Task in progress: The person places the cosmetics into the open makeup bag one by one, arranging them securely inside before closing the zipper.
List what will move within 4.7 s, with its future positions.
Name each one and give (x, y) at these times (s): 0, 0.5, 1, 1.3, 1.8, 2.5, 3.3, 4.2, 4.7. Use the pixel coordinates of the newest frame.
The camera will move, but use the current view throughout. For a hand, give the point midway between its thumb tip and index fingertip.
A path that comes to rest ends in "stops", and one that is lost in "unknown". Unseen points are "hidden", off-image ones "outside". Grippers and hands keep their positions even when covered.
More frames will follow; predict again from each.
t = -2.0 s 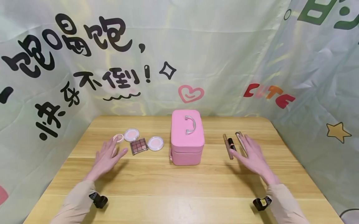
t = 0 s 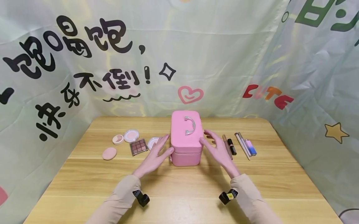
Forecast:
pink makeup case with hinged lid: (187, 138) (187, 138) (187, 138) (188, 138) (188, 137) (189, 136) (190, 136) (192, 136) (194, 136)
left hand: (173, 142) (176, 144) (177, 143) (178, 142) (180, 139) (186, 134) (191, 135) (180, 138) (177, 137)
right hand: (206, 135) (204, 136) (205, 136) (206, 137) (209, 136) (195, 133) (200, 131) (211, 128) (220, 124)

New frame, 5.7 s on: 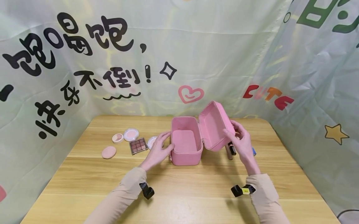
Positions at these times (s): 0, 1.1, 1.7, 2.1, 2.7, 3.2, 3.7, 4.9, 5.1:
left hand: (175, 138) (171, 136) (157, 130) (147, 128) (138, 141) (138, 145) stops

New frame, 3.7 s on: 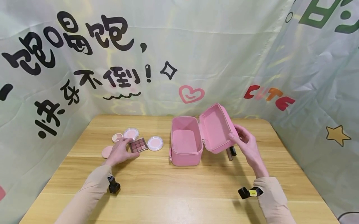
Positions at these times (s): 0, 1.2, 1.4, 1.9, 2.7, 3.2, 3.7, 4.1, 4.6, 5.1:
square eyeshadow palette: (138, 146) (137, 146) (138, 144) (148, 137) (168, 123) (182, 120) (189, 126) (189, 136) (185, 138) (182, 136)
left hand: (138, 147) (137, 148) (138, 146) (148, 140) (168, 125) (182, 121) (188, 127) (190, 133) (187, 137) (183, 132)

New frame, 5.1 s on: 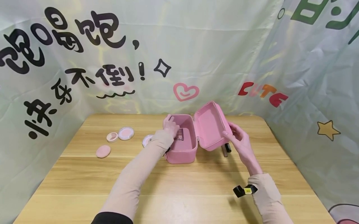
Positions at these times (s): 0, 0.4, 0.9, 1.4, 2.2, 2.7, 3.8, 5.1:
left hand: (178, 130) (178, 131) (181, 134) (178, 120) (161, 129) (157, 137) (155, 142) (153, 141)

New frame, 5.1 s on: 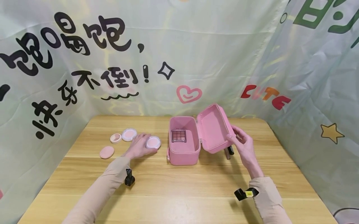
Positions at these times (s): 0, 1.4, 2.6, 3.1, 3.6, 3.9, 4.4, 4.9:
round pink blush compact: (153, 143) (177, 125) (180, 132) (180, 134) stops
left hand: (156, 143) (181, 125) (184, 134) (184, 136) (182, 137) (182, 137) (183, 137) (181, 122)

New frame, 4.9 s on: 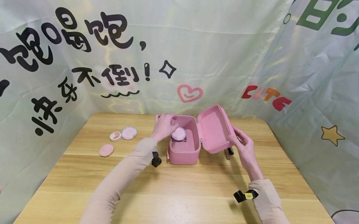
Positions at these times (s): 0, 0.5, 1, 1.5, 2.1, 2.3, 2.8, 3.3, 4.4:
round pink blush compact: (129, 133) (129, 133) (129, 133) (129, 133) (130, 133) (130, 132) (130, 132) (130, 132) (137, 128)
left hand: (181, 121) (159, 121) (137, 125) (132, 131) (131, 132) (131, 132) (132, 133) (133, 134) (141, 129)

